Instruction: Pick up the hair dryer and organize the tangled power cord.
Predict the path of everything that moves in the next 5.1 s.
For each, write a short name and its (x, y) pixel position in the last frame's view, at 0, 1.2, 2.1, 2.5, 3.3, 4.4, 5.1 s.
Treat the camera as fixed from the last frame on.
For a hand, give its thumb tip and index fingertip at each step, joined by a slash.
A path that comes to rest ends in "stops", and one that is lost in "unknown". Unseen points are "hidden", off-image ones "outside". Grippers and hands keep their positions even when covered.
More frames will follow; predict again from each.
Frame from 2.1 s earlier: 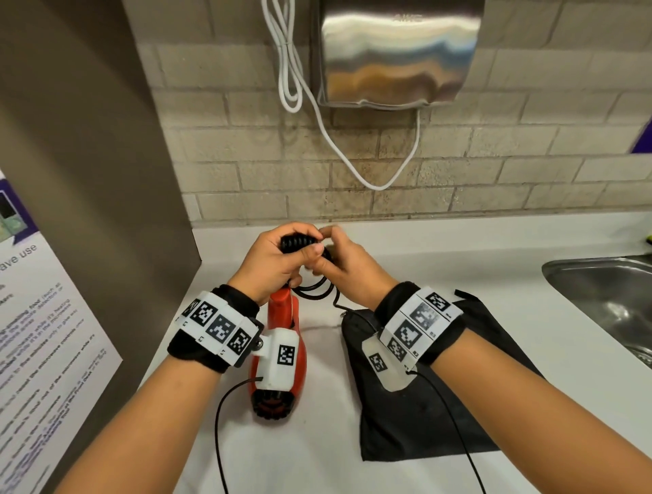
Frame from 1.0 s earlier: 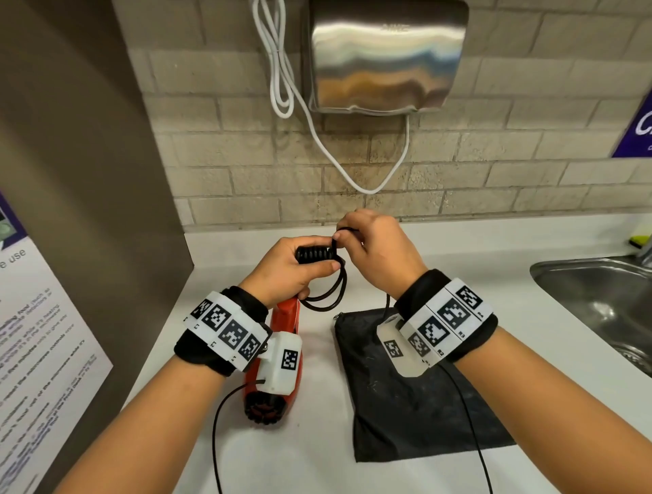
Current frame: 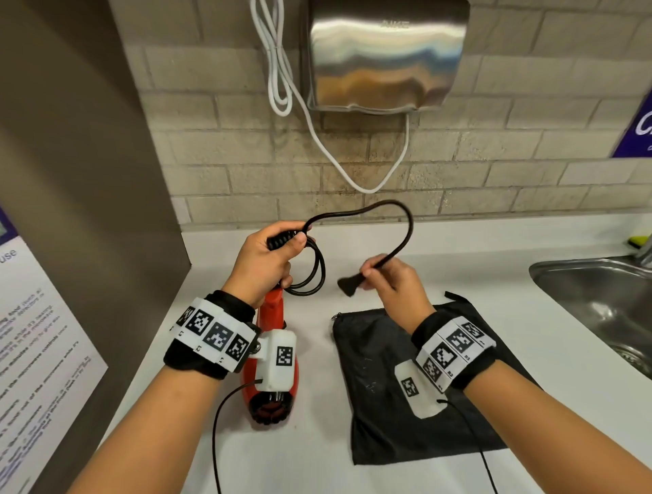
left hand: (303, 234)/(310, 225) (289, 234)/(297, 229) (300, 241)/(304, 238) (304, 253)/(305, 241) (317, 264)/(328, 257) (288, 234)/(296, 224) (317, 248)/(327, 233)
right hand: (365, 270)/(362, 272) (357, 292)/(362, 299) (295, 259)/(308, 251) (295, 261)/(312, 258) (308, 269)/(314, 242) (362, 266)/(361, 263) (313, 252)/(317, 234)

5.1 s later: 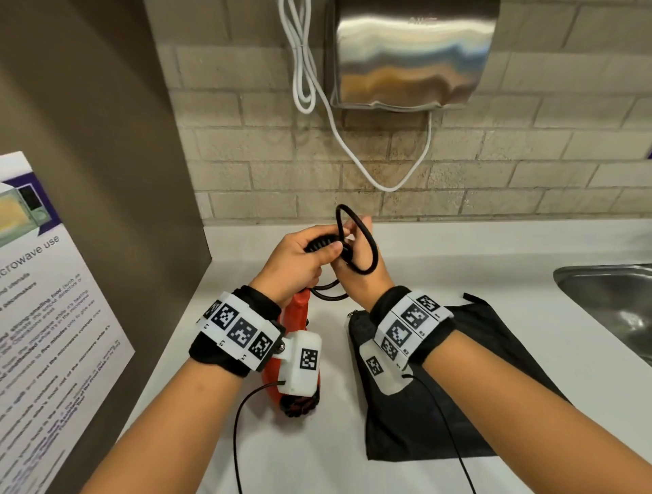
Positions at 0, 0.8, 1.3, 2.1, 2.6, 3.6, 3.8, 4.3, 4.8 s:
red hair dryer with black cord: (295, 327) (294, 321) (292, 323) (287, 324) (297, 328) (284, 319) stops
left hand: (338, 243)/(348, 229) (332, 236)/(342, 233) (337, 240)/(343, 237) (335, 248)/(336, 245) (362, 274)/(372, 261) (315, 226)/(322, 221) (322, 229)/(330, 225) (330, 243)/(341, 225) (336, 250)/(339, 246)
right hand: (333, 248)/(338, 230) (372, 254)/(363, 260) (329, 252)/(346, 245) (359, 242)/(363, 255) (359, 233)/(359, 241) (368, 240)/(370, 234) (332, 258)/(338, 250) (326, 266)/(323, 242) (360, 291)/(352, 300)

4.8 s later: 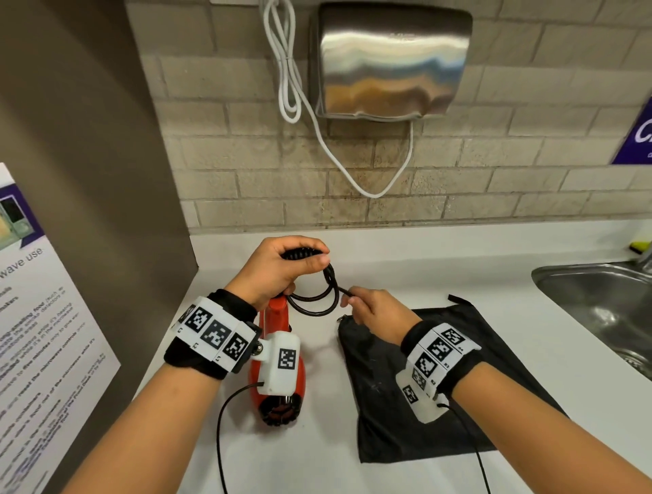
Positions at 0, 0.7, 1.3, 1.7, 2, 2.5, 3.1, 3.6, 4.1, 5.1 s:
left hand: (324, 256)/(327, 252) (327, 260)/(327, 247) (328, 264)/(334, 241) (309, 244)/(313, 238) (300, 235)/(303, 230) (307, 235)/(309, 227) (322, 249)/(331, 230) (326, 253)/(326, 240) (322, 259)/(321, 236) (323, 256)/(325, 229)
right hand: (349, 296)/(341, 305) (352, 237)/(351, 249) (329, 234)/(325, 243) (348, 255)/(333, 253) (361, 264)/(352, 268) (318, 265)/(324, 264) (317, 260)/(312, 232) (333, 260)/(334, 284) (345, 239)/(335, 252) (324, 252)/(315, 245)

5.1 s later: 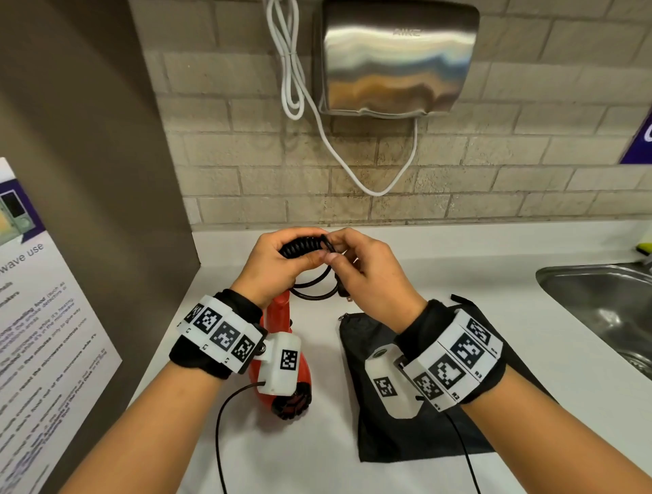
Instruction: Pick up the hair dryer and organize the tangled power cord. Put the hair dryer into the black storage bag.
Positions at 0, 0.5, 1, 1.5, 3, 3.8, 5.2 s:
red hair dryer with black cord: (279, 328) (279, 324) (279, 327) (283, 330) (277, 330) (269, 335) (284, 350)
left hand: (324, 254)/(327, 226) (325, 245)/(326, 229) (321, 241)/(325, 227) (324, 242)/(327, 228) (330, 265)/(329, 239) (319, 270)/(322, 252) (329, 255)/(340, 243)
right hand: (326, 250)/(316, 242) (331, 258)/(323, 243) (322, 254)/(328, 245) (324, 251)/(333, 240) (317, 261)/(319, 244) (329, 261)/(323, 253) (277, 376)/(281, 364)

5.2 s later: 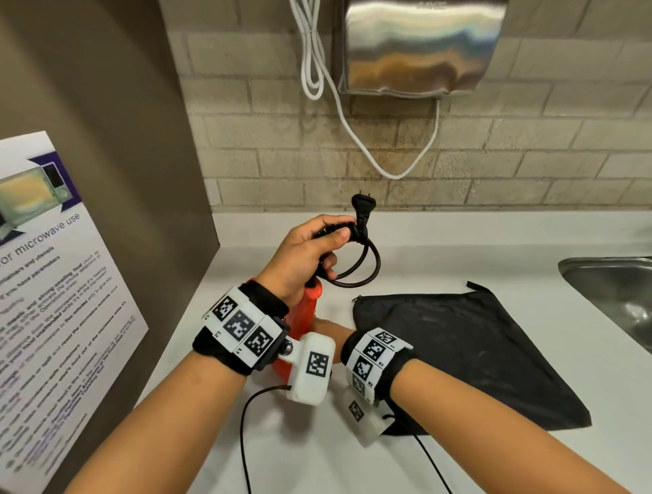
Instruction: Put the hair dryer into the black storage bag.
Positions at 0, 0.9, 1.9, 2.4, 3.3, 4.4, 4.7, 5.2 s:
red hair dryer with black cord: (298, 324) (296, 327) (296, 339) (296, 335) (387, 311) stops
black fabric storage bag: (458, 359) (458, 359) (458, 359) (458, 359) (457, 352) (501, 336) (508, 334) (557, 361)
left hand: (344, 232)/(355, 220) (227, 308)/(228, 298) (242, 342)/(245, 342) (228, 337)/(227, 334) (411, 380)/(400, 352) (400, 312)/(402, 309) (402, 320)/(410, 321) (444, 312)/(441, 311)
right hand: (291, 349)/(295, 339) (319, 359)/(327, 299) (316, 355)/(317, 301) (315, 345)/(313, 293) (445, 344)/(448, 332) (463, 293)/(449, 272) (435, 288)/(430, 280) (457, 294)/(445, 295)

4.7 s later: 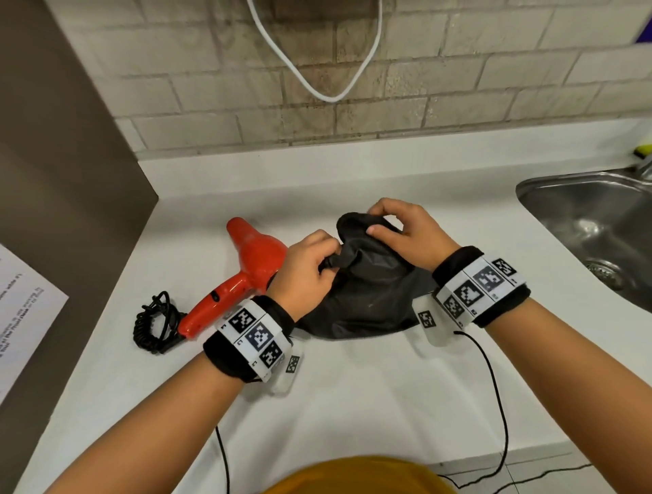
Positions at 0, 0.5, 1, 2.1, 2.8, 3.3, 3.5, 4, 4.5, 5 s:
black fabric storage bag: (367, 283) (374, 317) (371, 245) (359, 251) (383, 263) (377, 277) (376, 286) (382, 300) (365, 300) (238, 240)
left hand: (333, 262)/(340, 263) (362, 252)/(367, 250) (312, 233)/(326, 228) (315, 239)/(301, 207) (306, 275)/(337, 276) (304, 284)/(331, 263) (312, 278)/(337, 270) (306, 324)/(323, 271) (311, 331)/(315, 272) (173, 238)/(188, 190)
right hand: (367, 225)/(362, 217) (382, 231)/(372, 233) (387, 243)/(390, 263) (409, 236)/(425, 217) (463, 242)/(438, 224) (433, 285)/(425, 249) (437, 299)/(421, 256) (442, 269)/(428, 274) (428, 247)/(411, 253) (355, 199)/(340, 200)

